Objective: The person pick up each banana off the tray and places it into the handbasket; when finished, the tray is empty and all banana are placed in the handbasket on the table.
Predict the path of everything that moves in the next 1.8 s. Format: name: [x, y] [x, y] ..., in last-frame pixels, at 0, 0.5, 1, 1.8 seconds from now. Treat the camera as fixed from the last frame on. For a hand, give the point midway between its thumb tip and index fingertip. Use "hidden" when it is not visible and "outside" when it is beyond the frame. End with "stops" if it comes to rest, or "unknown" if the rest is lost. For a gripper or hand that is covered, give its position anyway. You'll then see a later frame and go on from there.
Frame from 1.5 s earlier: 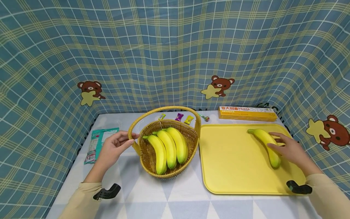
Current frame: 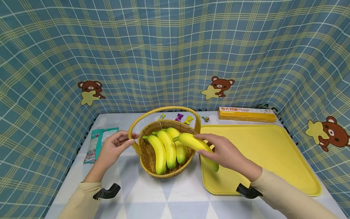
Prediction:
yellow banana: [200, 147] [169, 145] [155, 150] [151, 157]
right hand: [194, 144] [161, 142] [146, 147] [146, 157]

